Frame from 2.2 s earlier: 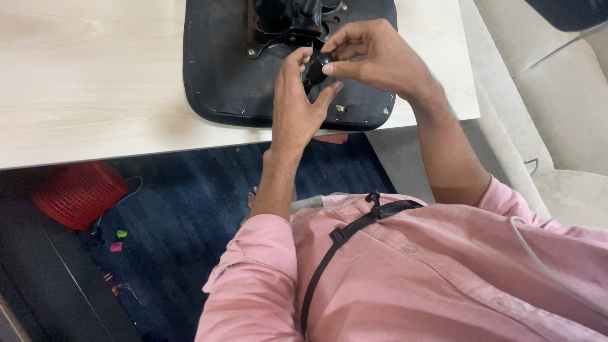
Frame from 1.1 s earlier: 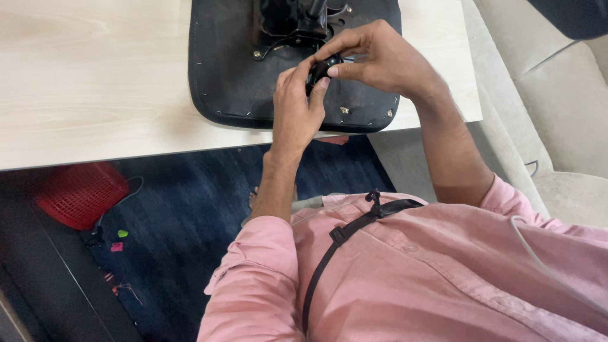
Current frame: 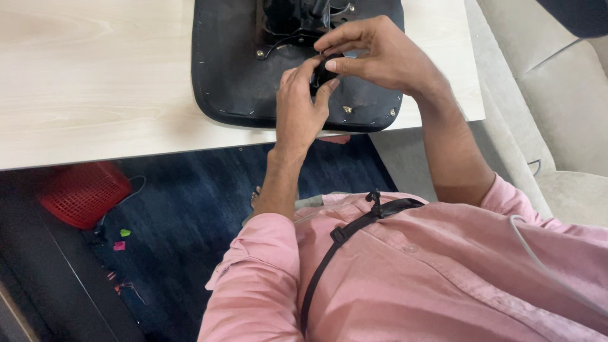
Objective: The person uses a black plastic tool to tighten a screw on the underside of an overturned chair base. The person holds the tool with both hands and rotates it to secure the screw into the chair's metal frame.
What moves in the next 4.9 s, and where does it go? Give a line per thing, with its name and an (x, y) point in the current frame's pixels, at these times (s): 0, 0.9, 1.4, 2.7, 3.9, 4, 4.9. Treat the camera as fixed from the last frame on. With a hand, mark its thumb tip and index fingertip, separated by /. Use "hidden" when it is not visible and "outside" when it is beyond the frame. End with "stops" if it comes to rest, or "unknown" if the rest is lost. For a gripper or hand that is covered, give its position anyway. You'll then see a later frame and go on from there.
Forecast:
left hand: (340, 79)/(325, 55) (340, 82)/(318, 54) (340, 81)/(316, 64) (335, 83)/(318, 67) (332, 80)/(314, 55) (332, 80)/(316, 49) (346, 87)/(320, 65)
right hand: (328, 66)/(320, 44) (326, 64)/(320, 53) (329, 66)/(327, 54) (322, 70)/(318, 52) (328, 73)/(322, 45) (327, 72)/(319, 52) (335, 72)/(334, 58)

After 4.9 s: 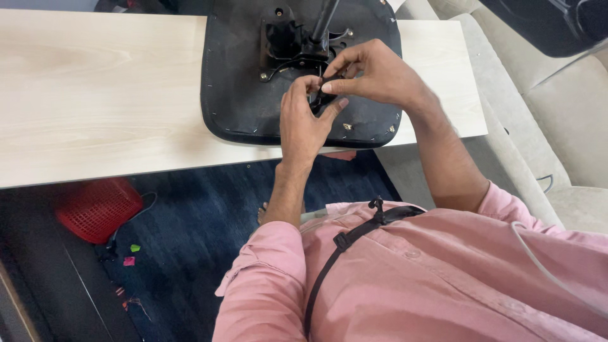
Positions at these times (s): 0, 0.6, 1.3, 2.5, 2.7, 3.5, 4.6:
left hand: (342, 103)/(318, 83) (334, 99)/(321, 80) (335, 106)/(317, 89) (336, 110)/(317, 93) (337, 99)/(323, 76) (340, 92)/(324, 69) (339, 95)/(325, 74)
right hand: (332, 90)/(331, 77) (328, 97)/(314, 80) (331, 98)/(325, 78) (335, 94)/(335, 76) (334, 96)/(323, 76) (338, 85)/(326, 69) (333, 92)/(320, 73)

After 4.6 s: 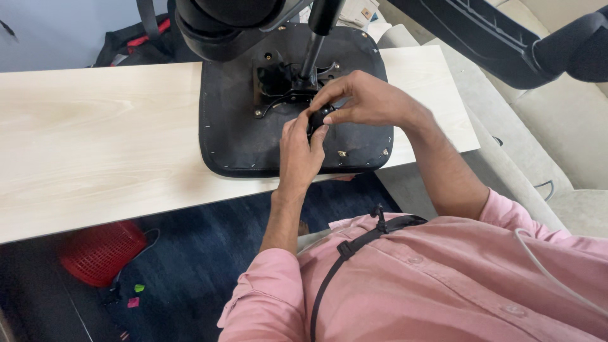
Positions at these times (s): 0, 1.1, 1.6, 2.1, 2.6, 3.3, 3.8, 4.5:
left hand: (329, 124)/(314, 106) (328, 127)/(313, 103) (333, 130)/(309, 94) (335, 132)/(309, 99) (331, 128)/(315, 111) (331, 133)/(310, 115) (328, 123)/(311, 109) (333, 131)/(314, 117)
right hand: (322, 124)/(309, 107) (320, 123)/(309, 105) (327, 121)/(319, 105) (324, 119)/(325, 100) (323, 125)/(312, 101) (324, 119)/(327, 100) (321, 127)/(309, 107) (323, 123)/(320, 102)

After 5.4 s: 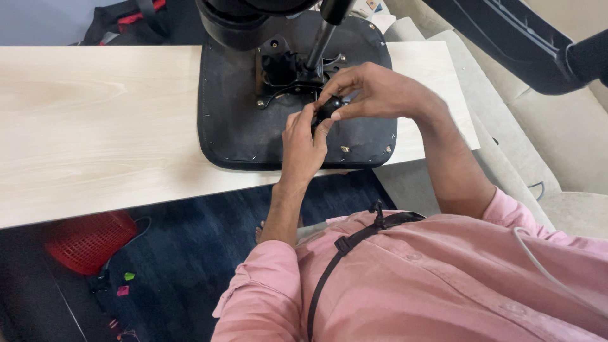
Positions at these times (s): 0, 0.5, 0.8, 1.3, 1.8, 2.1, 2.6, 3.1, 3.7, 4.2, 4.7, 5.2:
left hand: (333, 119)/(320, 104) (338, 126)/(318, 100) (329, 119)/(319, 98) (336, 123)/(313, 97) (332, 122)/(316, 100) (336, 121)/(313, 92) (336, 124)/(306, 90) (329, 121)/(311, 105) (337, 127)/(311, 98) stops
right hand: (330, 120)/(316, 101) (330, 117)/(319, 101) (327, 115)/(315, 97) (325, 111)/(320, 98) (328, 112)/(330, 96) (328, 112)/(321, 98) (323, 113)/(320, 96) (324, 119)/(317, 92) (325, 115)/(319, 99) (327, 107)/(325, 91) (329, 112)/(327, 96) (327, 116)/(315, 98)

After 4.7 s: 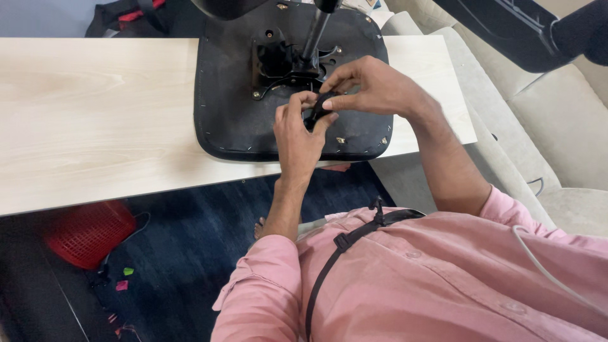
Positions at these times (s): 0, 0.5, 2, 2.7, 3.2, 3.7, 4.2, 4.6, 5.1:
left hand: (335, 117)/(316, 98) (328, 114)/(315, 95) (330, 115)/(313, 98) (337, 122)/(314, 101) (328, 119)/(311, 101) (323, 111)/(312, 95) (337, 123)/(315, 98) (338, 122)/(317, 99) (331, 121)/(315, 103)
right hand: (330, 107)/(328, 92) (329, 111)/(317, 93) (325, 111)/(321, 91) (326, 103)/(331, 93) (328, 115)/(325, 90) (327, 111)/(316, 88) (328, 110)/(325, 94) stops

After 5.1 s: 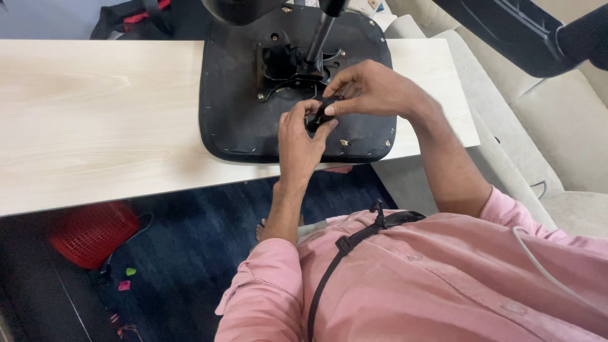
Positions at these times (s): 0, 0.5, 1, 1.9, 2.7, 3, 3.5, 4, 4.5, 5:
left hand: (334, 124)/(319, 107) (331, 115)/(318, 97) (328, 113)/(317, 94) (340, 123)/(318, 103) (339, 126)/(318, 103) (328, 116)/(314, 99) (335, 127)/(315, 106) (334, 126)/(315, 109) (334, 122)/(319, 104) (329, 119)/(314, 98)
right hand: (332, 114)/(332, 96) (330, 116)/(317, 92) (330, 110)/(319, 91) (330, 110)/(330, 94) (330, 111)/(330, 97) (327, 115)/(316, 96) (328, 110)/(327, 97) (334, 114)/(331, 98) (330, 118)/(322, 95) (334, 112)/(320, 90)

